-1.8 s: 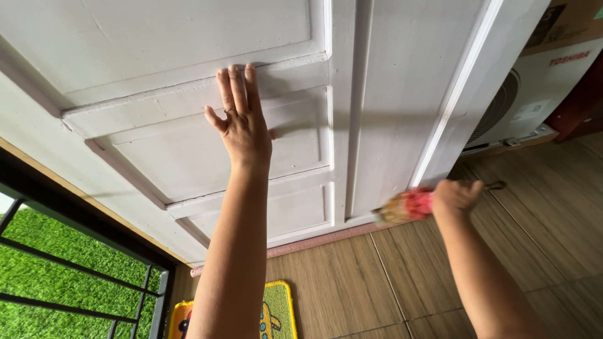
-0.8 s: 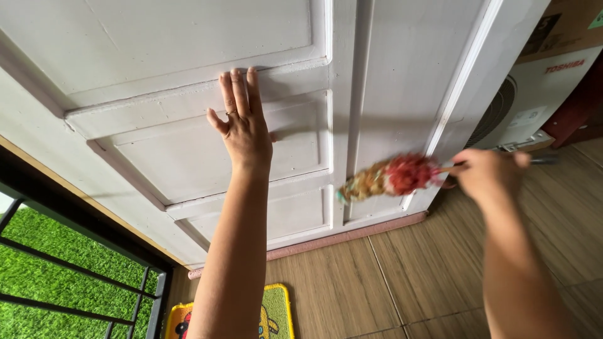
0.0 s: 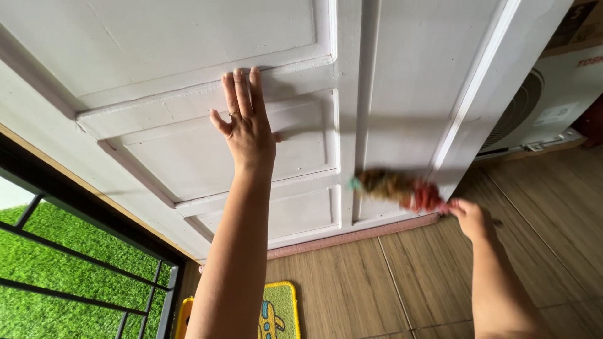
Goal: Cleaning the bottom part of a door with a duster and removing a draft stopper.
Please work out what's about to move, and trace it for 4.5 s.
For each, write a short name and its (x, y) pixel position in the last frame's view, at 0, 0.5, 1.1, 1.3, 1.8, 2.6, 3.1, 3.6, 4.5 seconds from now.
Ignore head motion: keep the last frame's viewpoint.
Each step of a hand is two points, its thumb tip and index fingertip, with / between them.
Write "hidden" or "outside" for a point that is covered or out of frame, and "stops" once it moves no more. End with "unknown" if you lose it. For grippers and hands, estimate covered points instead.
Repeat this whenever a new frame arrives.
multicolored feather duster: (407, 191) (434, 162) (406, 155) (386, 150) (436, 122) (388, 186) (390, 195) (384, 207) (349, 215)
left hand: (273, 132)/(251, 70) (274, 131)/(252, 70) (277, 134)/(253, 72) (277, 133)/(253, 71) (275, 133)/(251, 71) (277, 133)/(253, 72) (280, 132)/(256, 74) (284, 132)/(259, 75) (299, 143)/(274, 93)
right hand: (449, 205)/(449, 203) (447, 210)/(438, 193) (401, 192)/(396, 187) (396, 189)/(395, 190) (405, 174)/(404, 169) (339, 206)/(339, 207) (347, 212)/(345, 214) (340, 224)/(339, 223) (308, 247)/(307, 250)

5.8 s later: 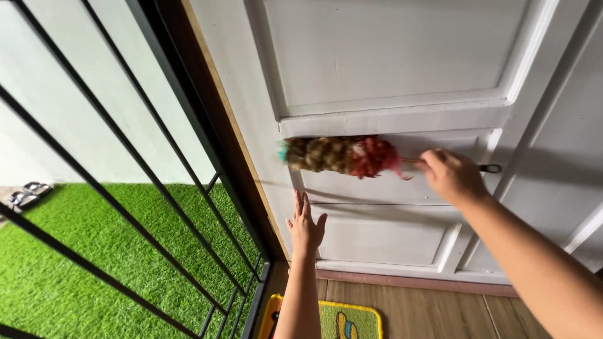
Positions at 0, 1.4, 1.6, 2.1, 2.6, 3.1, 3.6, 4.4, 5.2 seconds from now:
multicolored feather duster: (360, 156) (356, 195) (372, 181) (409, 209) (424, 180) (449, 186) (433, 228) (443, 173) (427, 231)
left hand: (325, 216)/(304, 193) (261, 204)/(279, 194) (267, 202)/(283, 194) (298, 192)/(310, 194) (332, 196)/(327, 199) (346, 200)/(339, 199) (350, 210)/(342, 199) (352, 211)/(344, 197) (357, 219)/(347, 195)
right hand: (422, 162)/(425, 161) (430, 191)/(423, 190) (448, 201)/(445, 200) (485, 222)/(486, 217) (483, 215)/(485, 212) (458, 241)/(454, 247) (438, 287)/(434, 296) (427, 233)/(421, 238) (425, 290)/(423, 294)

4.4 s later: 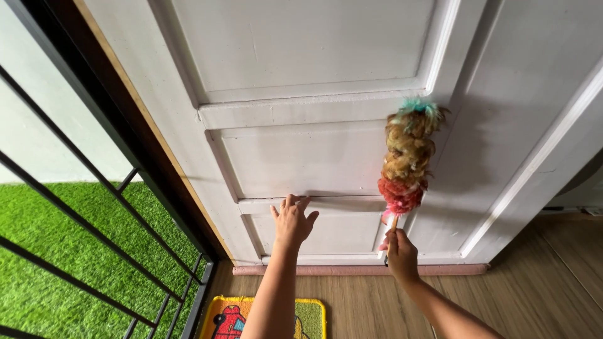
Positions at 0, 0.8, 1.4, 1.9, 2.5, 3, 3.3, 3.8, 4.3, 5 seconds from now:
multicolored feather duster: (405, 171) (392, 228) (380, 179) (378, 178) (230, 182) (374, 169) (275, 174) (193, 175) (185, 192) (182, 177)
left hand: (316, 213)/(308, 198) (322, 221)/(312, 197) (361, 233)/(361, 227) (357, 225)/(352, 231) (254, 218)/(256, 215) (339, 213)/(338, 212) (263, 217)/(264, 214) (220, 212)/(213, 202) (224, 221)/(213, 216) (231, 204)/(225, 196)
right hand: (390, 232)/(385, 237) (390, 286)/(389, 290) (356, 242)/(349, 253) (418, 199)/(427, 183) (416, 200)/(431, 179) (418, 201)/(431, 183) (419, 200)/(432, 182) (423, 197)/(438, 185) (422, 198)/(438, 185) (427, 197)/(443, 184)

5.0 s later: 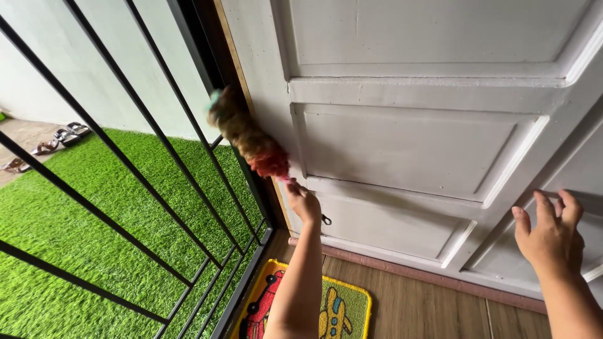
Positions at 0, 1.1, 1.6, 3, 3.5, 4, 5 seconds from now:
multicolored feather duster: (257, 149) (301, 164) (335, 164) (315, 215) (339, 241) (358, 231) (359, 253)
left hand: (296, 182)/(291, 173) (353, 184)/(352, 181) (344, 172)/(338, 162) (215, 191)/(220, 195) (218, 193)/(217, 186) (220, 201)/(206, 200) (313, 193)/(310, 174)
right hand: (515, 211)/(538, 200) (428, 223)/(437, 199) (414, 219)/(412, 207) (381, 245)/(379, 243) (399, 252)/(397, 253) (433, 256)/(426, 251) (429, 273)/(420, 262)

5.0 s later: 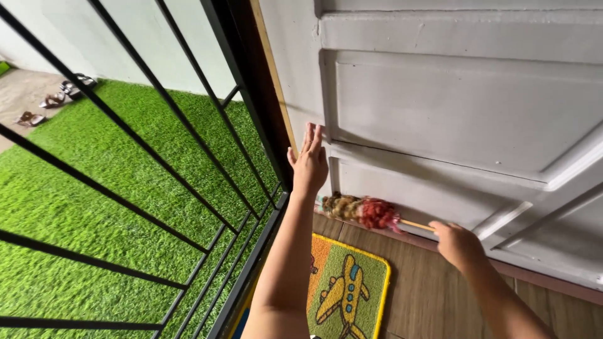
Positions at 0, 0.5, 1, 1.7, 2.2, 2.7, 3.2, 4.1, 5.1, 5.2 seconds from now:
multicolored feather duster: (367, 212) (445, 226) (450, 227) (379, 201) (470, 225) (358, 204) (387, 178) (397, 190) (526, 238) (507, 252)
left hand: (321, 148)/(319, 127) (314, 146)/(313, 125) (311, 150)/(308, 131) (309, 153)/(307, 140) (313, 152)/(310, 139) (316, 156)/(312, 142) (325, 182)/(323, 190) (348, 168)/(348, 166) (405, 180)/(408, 149) (401, 180)/(407, 148)
right hand: (441, 234)/(432, 222) (526, 228)/(525, 231) (484, 217)/(487, 217) (424, 192)/(428, 197) (517, 203)/(522, 210) (413, 206)/(413, 206) (494, 193)/(484, 196) (454, 221)/(456, 216) (590, 270)/(583, 277) (570, 264)/(555, 276)

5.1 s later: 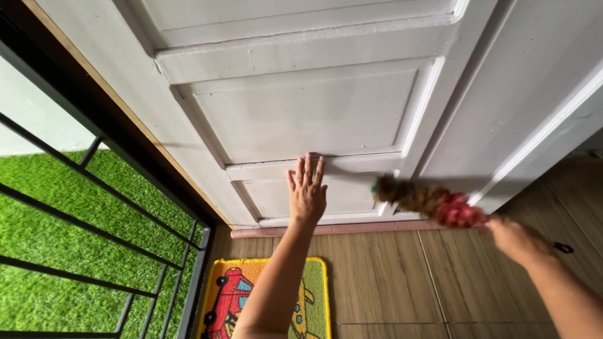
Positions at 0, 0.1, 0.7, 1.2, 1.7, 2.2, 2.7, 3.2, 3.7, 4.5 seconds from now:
multicolored feather duster: (443, 205) (432, 221) (456, 188) (409, 222) (426, 169) (367, 175) (335, 190) (304, 203) (319, 213) (320, 207)
left hand: (326, 184)/(319, 155) (323, 185)/(319, 155) (320, 183)/(318, 157) (316, 185)/(321, 160) (316, 186)/(320, 159) (325, 190)/(319, 168) (257, 174)/(240, 156) (249, 176)/(242, 161) (255, 180)/(243, 160) (255, 181)/(244, 159)
right hand: (491, 219)/(490, 226) (476, 219)/(470, 231) (510, 205)/(506, 206) (450, 222)/(452, 224) (478, 151)/(481, 162) (414, 169)/(425, 169) (412, 188)/(413, 190) (375, 212)/(372, 208) (382, 211)/(381, 211) (386, 205)/(384, 204)

